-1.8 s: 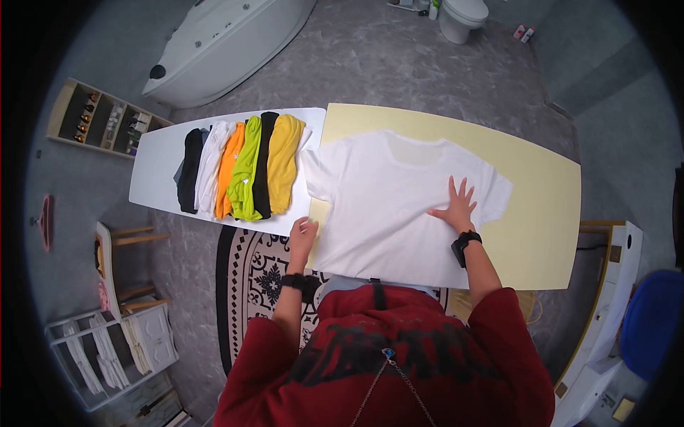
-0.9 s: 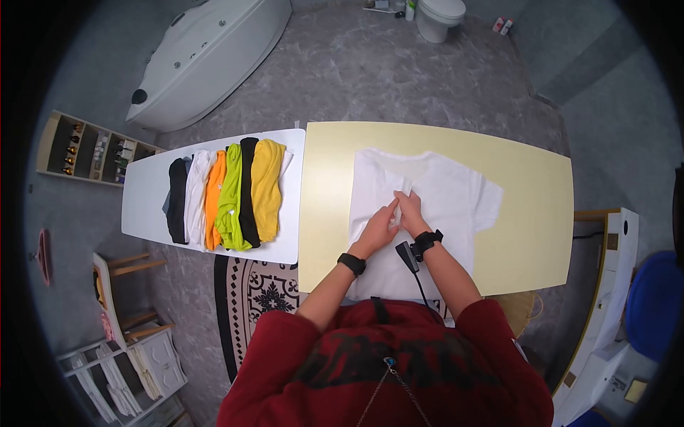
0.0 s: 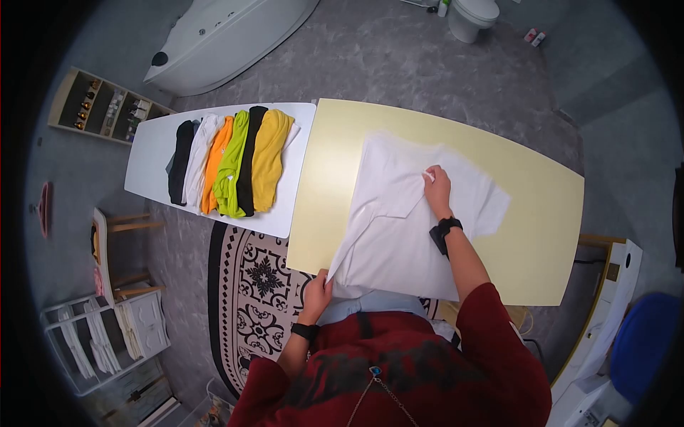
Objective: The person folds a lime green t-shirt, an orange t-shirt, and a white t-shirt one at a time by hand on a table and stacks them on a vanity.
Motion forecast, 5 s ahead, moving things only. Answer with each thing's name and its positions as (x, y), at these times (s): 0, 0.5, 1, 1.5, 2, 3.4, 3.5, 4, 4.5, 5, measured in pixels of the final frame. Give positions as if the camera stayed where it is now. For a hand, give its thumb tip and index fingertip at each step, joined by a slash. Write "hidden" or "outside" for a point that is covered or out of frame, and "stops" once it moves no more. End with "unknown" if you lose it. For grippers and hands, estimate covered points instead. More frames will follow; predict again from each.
white t-shirt: (411, 217) (412, 206) (416, 208) (416, 211) (417, 215) (416, 218) (416, 216) (418, 213) (425, 203) (427, 201)
left hand: (331, 280)/(329, 277) (360, 274)/(352, 258) (361, 301)/(366, 286) (353, 295)/(346, 283) (354, 300)/(353, 292) (349, 295)/(348, 297) (349, 291)/(347, 294) (350, 295)/(346, 293) (413, 197)/(420, 189) (418, 182)/(421, 158)
right hand: (425, 175)/(429, 171) (428, 157)/(443, 144) (430, 163)/(441, 146) (421, 193)/(425, 177) (359, 220)/(358, 220) (376, 275)/(387, 262) (376, 274)/(387, 262) (434, 201)/(443, 197) (439, 156)/(443, 154) (473, 157)/(479, 147)

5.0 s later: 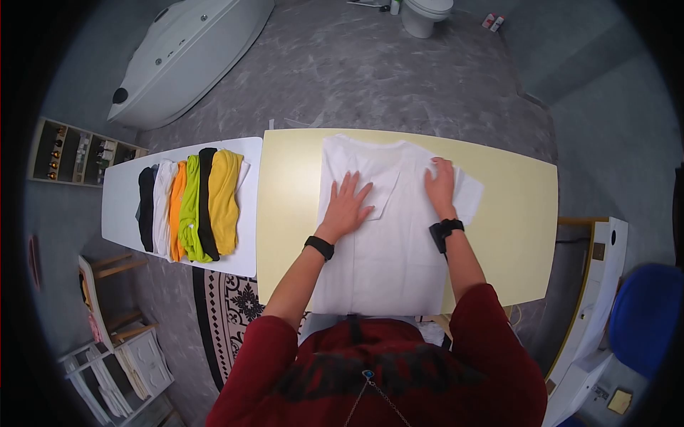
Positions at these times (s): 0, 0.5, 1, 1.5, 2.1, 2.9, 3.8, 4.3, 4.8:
white t-shirt: (383, 226) (385, 227) (376, 230) (373, 226) (373, 226) (360, 233) (355, 242) stops
left hand: (370, 209)/(370, 184) (367, 211)/(358, 171) (394, 202)/(388, 187) (367, 190)/(364, 193) (361, 188)/(351, 180) (371, 227)/(370, 189) (393, 311)/(403, 286) (385, 342)/(390, 335) (396, 321)/(397, 325)
right hand: (429, 171)/(434, 159) (470, 188)/(477, 184) (383, 168)/(395, 158) (418, 164)/(419, 155) (427, 158)/(428, 152) (415, 310)/(421, 305) (389, 330)/(391, 324) (393, 333)/(394, 328) (382, 347)/(384, 345)

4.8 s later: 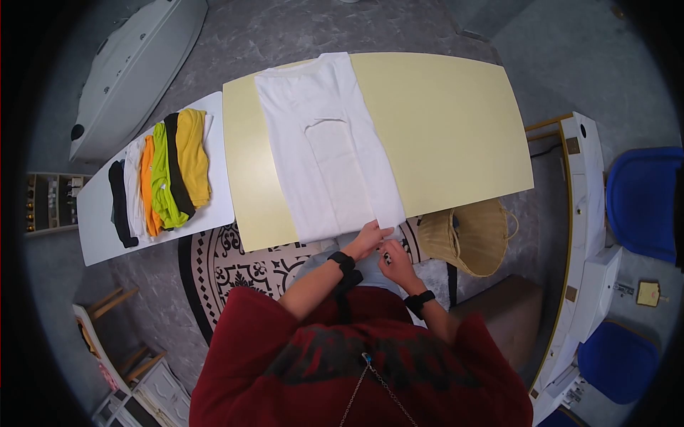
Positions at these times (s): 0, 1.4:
white t-shirt: (329, 149) (330, 168)
left hand: (391, 223)/(393, 228) (320, 263)/(321, 253)

